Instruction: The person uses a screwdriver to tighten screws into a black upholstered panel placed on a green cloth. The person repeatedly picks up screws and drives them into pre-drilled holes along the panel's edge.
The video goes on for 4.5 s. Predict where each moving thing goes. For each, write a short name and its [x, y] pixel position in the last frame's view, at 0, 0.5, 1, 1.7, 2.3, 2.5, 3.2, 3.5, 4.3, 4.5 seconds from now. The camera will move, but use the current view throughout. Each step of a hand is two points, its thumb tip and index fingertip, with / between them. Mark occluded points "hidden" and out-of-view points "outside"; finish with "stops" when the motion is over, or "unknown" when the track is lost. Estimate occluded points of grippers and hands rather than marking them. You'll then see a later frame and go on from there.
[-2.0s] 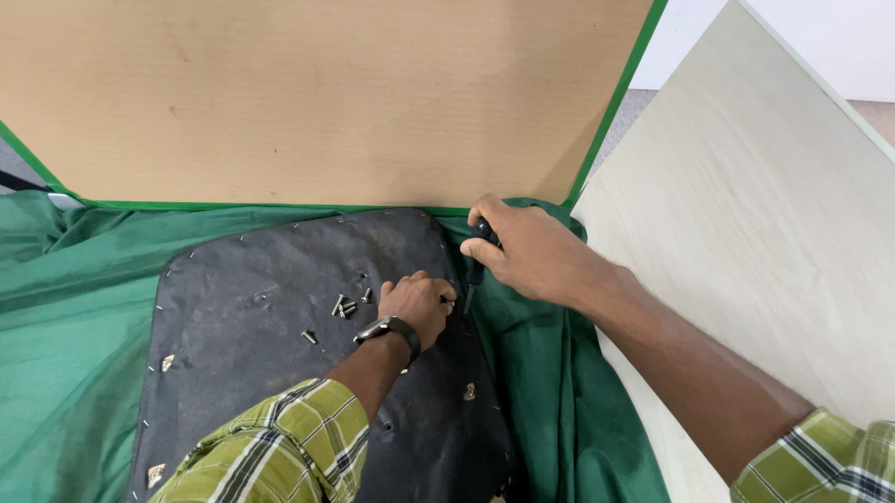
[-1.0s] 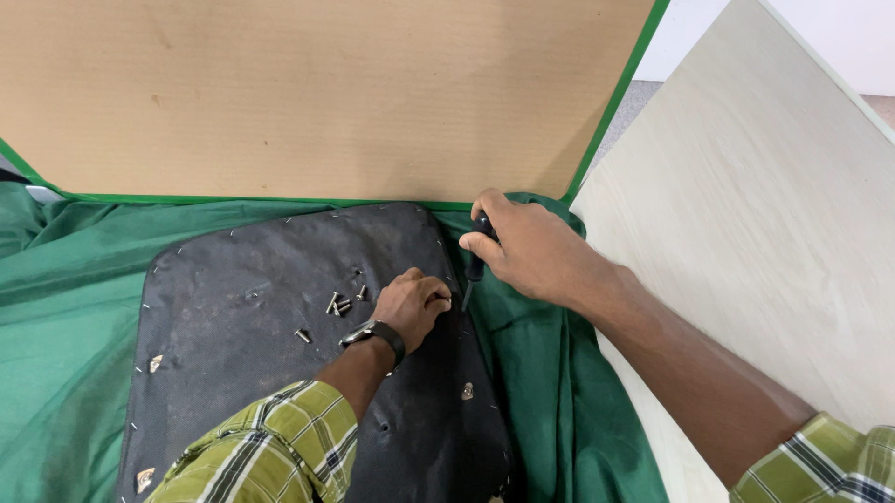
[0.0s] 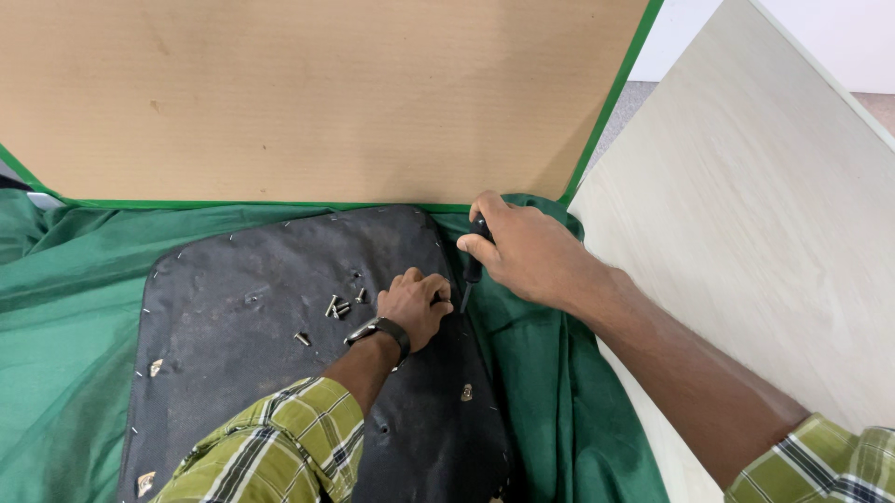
right hand: [461, 240]/[480, 221] [466, 242]/[486, 226] [468, 244]/[488, 225] [465, 242]/[485, 223] [465, 244]/[485, 223] [463, 244]/[484, 222] [464, 245]/[483, 221] [462, 244]/[486, 223] [466, 249]/[494, 234] [468, 250]/[494, 236]

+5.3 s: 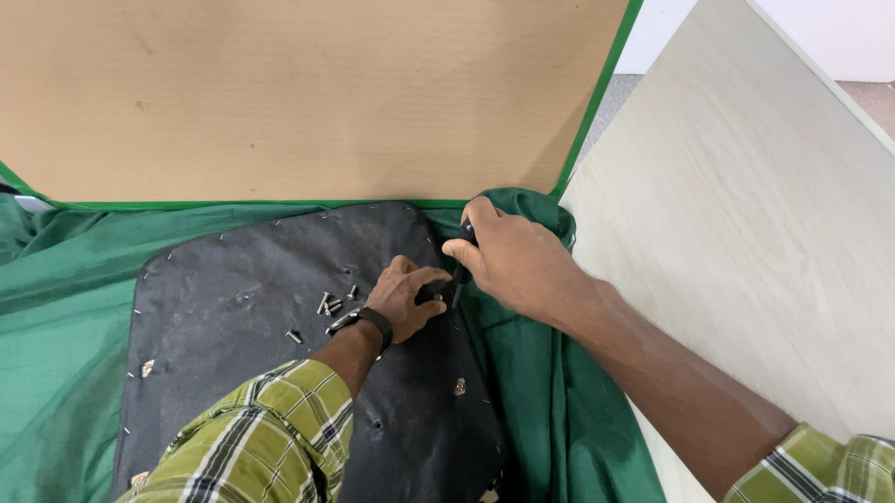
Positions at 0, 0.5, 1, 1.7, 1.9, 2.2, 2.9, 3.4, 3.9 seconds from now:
left hand: [440, 308]/[446, 279] [443, 298]/[433, 288] [440, 298]/[447, 292] [442, 301]/[429, 291] [440, 307]/[449, 294] [443, 300]/[435, 288] [437, 307]/[447, 290] stops

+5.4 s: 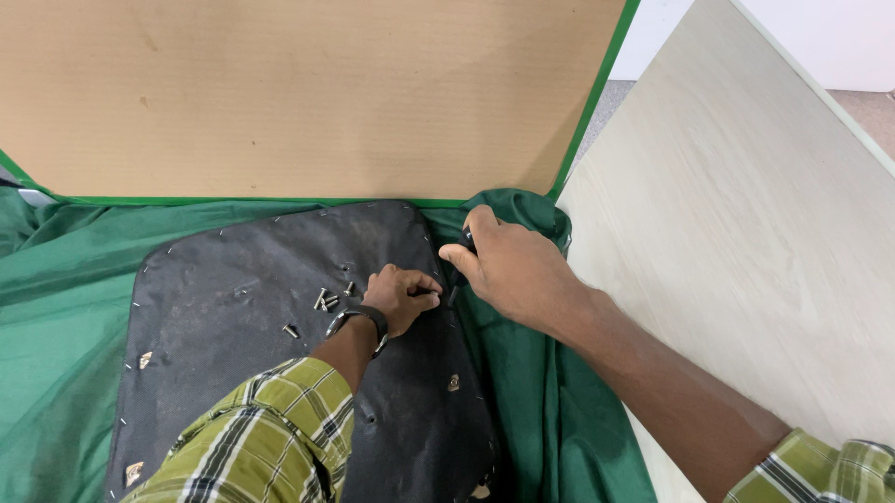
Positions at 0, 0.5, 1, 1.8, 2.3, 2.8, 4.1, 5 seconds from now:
black-handled screwdriver: [457, 270] [456, 270] [459, 270] [460, 269] [461, 268] [463, 269] [470, 251] [463, 254]
left hand: [438, 301]/[441, 290] [432, 299]/[441, 291] [429, 301]/[442, 289] [434, 298]/[425, 281] [429, 301]/[433, 279] [434, 298]/[437, 289] [432, 298]/[435, 280] [430, 294]/[437, 289]
right hand: [446, 252]/[482, 244] [446, 255]/[480, 246] [451, 254]/[482, 240] [450, 253]/[483, 240] [452, 252]/[483, 237] [455, 254]/[486, 240] [469, 229]/[497, 206] [467, 238]/[489, 217]

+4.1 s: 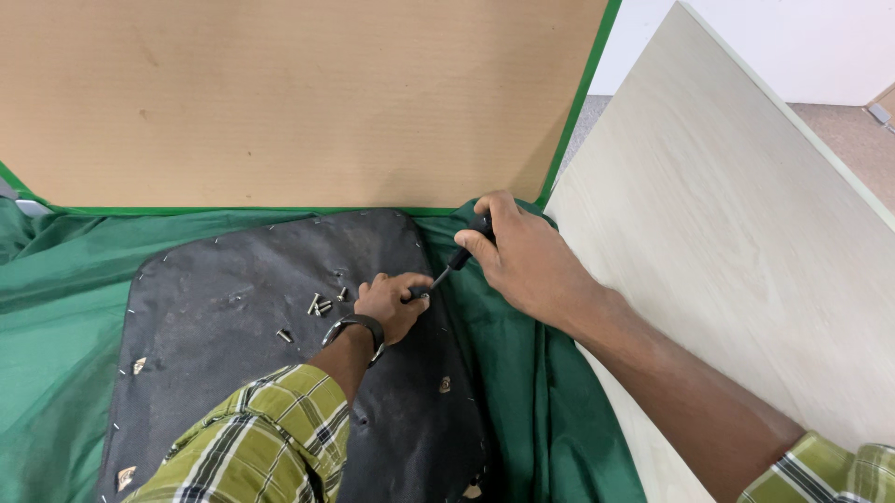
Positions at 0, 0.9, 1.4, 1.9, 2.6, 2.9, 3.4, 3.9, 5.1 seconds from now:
black-handled screwdriver: [461, 256] [455, 259] [452, 260] [448, 259] [442, 252] [439, 248] [446, 250] [446, 247] [438, 235]
left hand: [426, 302]/[430, 286] [424, 299]/[431, 294] [425, 302]/[426, 298] [417, 301]/[429, 296] [435, 305]/[430, 299] [436, 310]/[423, 307] [437, 305]/[435, 303] [427, 294]/[440, 287] [424, 314]/[428, 292]
right hand: [460, 235]/[487, 212] [458, 243]/[480, 223] [454, 249]/[473, 217] [451, 249]/[452, 220] [435, 223]/[447, 187] [446, 232]/[444, 203] [434, 219]/[445, 211] [437, 222]/[451, 189] [428, 207]/[441, 181]

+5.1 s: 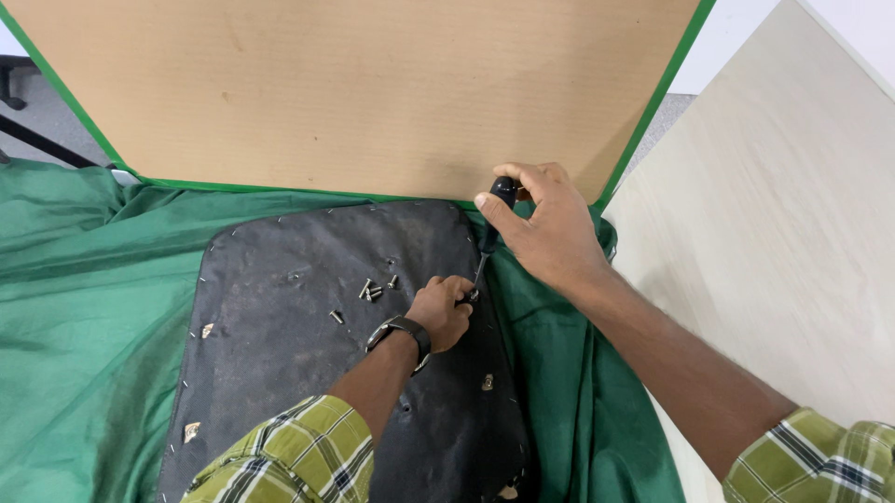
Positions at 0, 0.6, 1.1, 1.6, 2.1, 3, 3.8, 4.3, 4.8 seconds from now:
black-handled screwdriver: [491, 232] [487, 236] [492, 236] [494, 237] [499, 230] [493, 245] [494, 253] [504, 260] [501, 259]
silver screw: [473, 295] [472, 295] [471, 296] hidden hidden [474, 297] [482, 304] [481, 313] [482, 318]
left hand: [465, 310]/[470, 288] [472, 314]/[461, 293] [459, 309]/[479, 281] [478, 297]/[473, 294] [478, 302]/[472, 285] [471, 297]/[471, 292] [486, 288]/[478, 271] [494, 282]/[486, 284] [491, 285]/[482, 292]
right hand: [484, 203]/[499, 177] [480, 209]/[493, 180] [505, 216]/[505, 184] [497, 210]/[508, 179] [503, 210]/[513, 170] [497, 228]/[509, 196] [478, 237]/[527, 230] [503, 237]/[497, 196] [502, 236]/[505, 204]

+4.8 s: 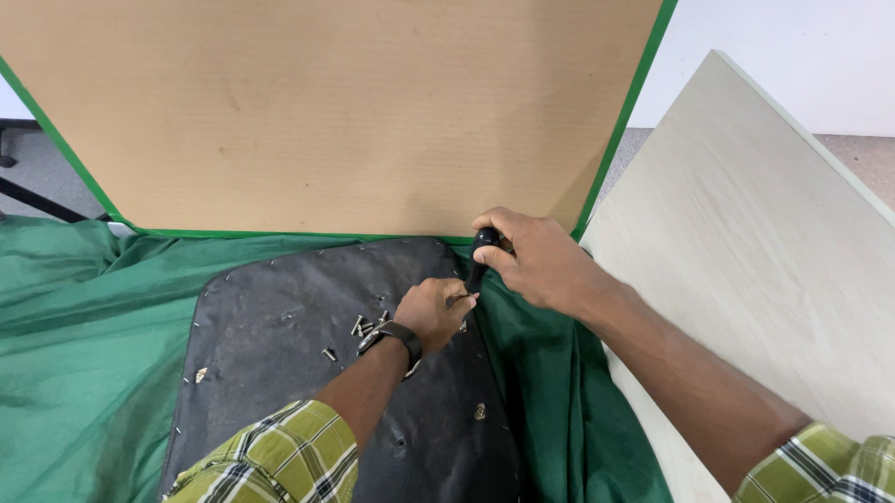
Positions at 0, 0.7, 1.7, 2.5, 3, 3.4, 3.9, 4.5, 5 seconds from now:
left hand: [474, 301]/[466, 308] [489, 289]/[466, 277] [487, 284]/[472, 266] [481, 281]/[480, 267] [479, 289]/[478, 262] [489, 291]/[464, 276] [489, 293]/[469, 273] [479, 297]/[476, 272] [498, 306]/[470, 288]
right hand: [477, 253]/[479, 226] [457, 249]/[509, 248] [481, 242]/[498, 236] [484, 254]/[470, 223] [492, 254]/[483, 219] [455, 252]/[492, 247] [464, 252]/[498, 252] [485, 257]/[484, 236] [461, 260]/[517, 269]

